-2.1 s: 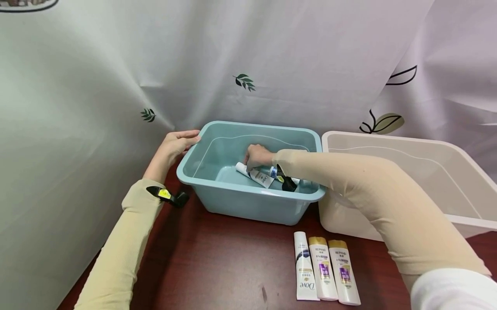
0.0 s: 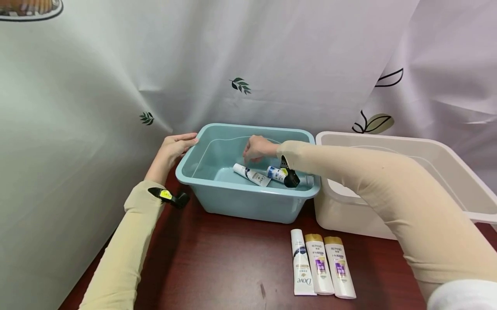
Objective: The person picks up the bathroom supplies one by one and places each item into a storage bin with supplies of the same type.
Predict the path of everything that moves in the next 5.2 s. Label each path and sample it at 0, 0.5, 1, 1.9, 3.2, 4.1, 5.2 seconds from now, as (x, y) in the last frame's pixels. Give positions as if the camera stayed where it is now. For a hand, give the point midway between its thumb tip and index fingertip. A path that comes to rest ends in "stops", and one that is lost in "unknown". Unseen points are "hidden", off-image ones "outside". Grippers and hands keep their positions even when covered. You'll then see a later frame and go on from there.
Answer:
right hand: (240, 160) (242, 158) (243, 155) (246, 151) (248, 145) (252, 155) (260, 161)

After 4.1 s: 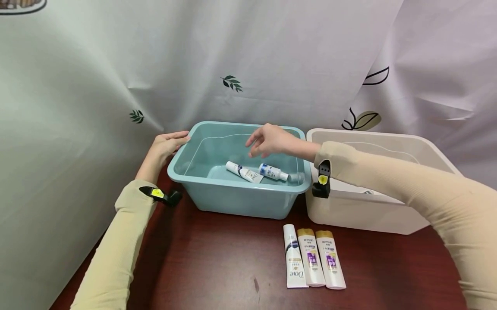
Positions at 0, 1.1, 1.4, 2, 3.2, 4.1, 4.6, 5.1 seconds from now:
right hand: (244, 152) (252, 158) (255, 159) (260, 163) (269, 175) (275, 191) (278, 199) (278, 203)

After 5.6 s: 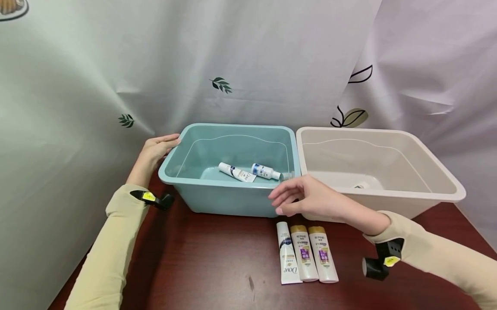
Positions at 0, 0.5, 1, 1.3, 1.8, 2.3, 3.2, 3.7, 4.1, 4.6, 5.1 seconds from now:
right hand: (272, 208) (274, 215) (278, 221) (280, 225) (285, 231) (288, 234) (286, 236) (284, 238) (279, 240) (273, 241) (268, 243)

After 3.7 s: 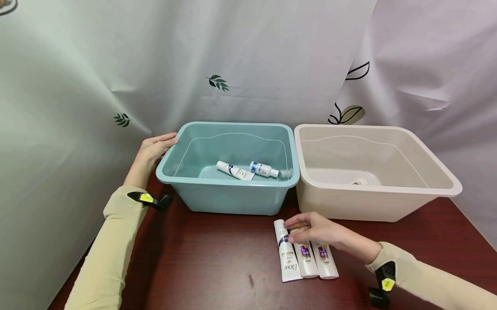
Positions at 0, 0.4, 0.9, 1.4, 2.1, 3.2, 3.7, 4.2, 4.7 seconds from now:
large white Dove tube: (287, 251) (284, 253) (281, 254) (279, 254) (277, 256) stops
right hand: (283, 236) (279, 238) (272, 239) (267, 241) (263, 246) (263, 253) stops

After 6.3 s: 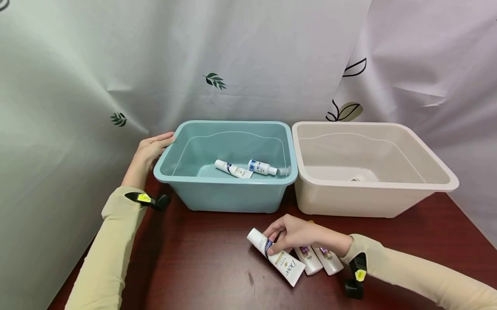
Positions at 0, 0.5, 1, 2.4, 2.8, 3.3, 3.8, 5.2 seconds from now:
large white Dove tube: (276, 256) (276, 254) (277, 249) (278, 244) (279, 242) (279, 238) (278, 234) (274, 221)
right hand: (263, 251) (263, 249) (264, 245) (264, 239) (265, 236) (265, 232) (264, 228) (262, 214)

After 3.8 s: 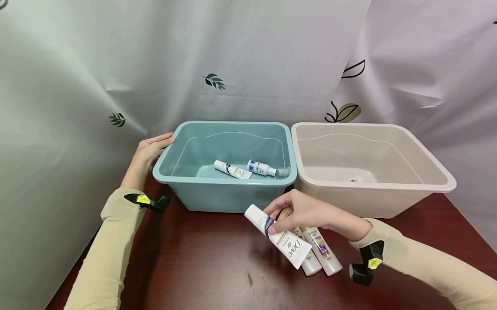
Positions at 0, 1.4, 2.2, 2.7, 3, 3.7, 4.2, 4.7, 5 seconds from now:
large white Dove tube: (277, 235) (274, 222) (276, 211) (272, 205) (272, 201) (270, 192) (269, 187) (268, 183) (266, 180)
right hand: (263, 228) (261, 214) (264, 202) (261, 196) (259, 192) (257, 184) (256, 179) (255, 174) (253, 172)

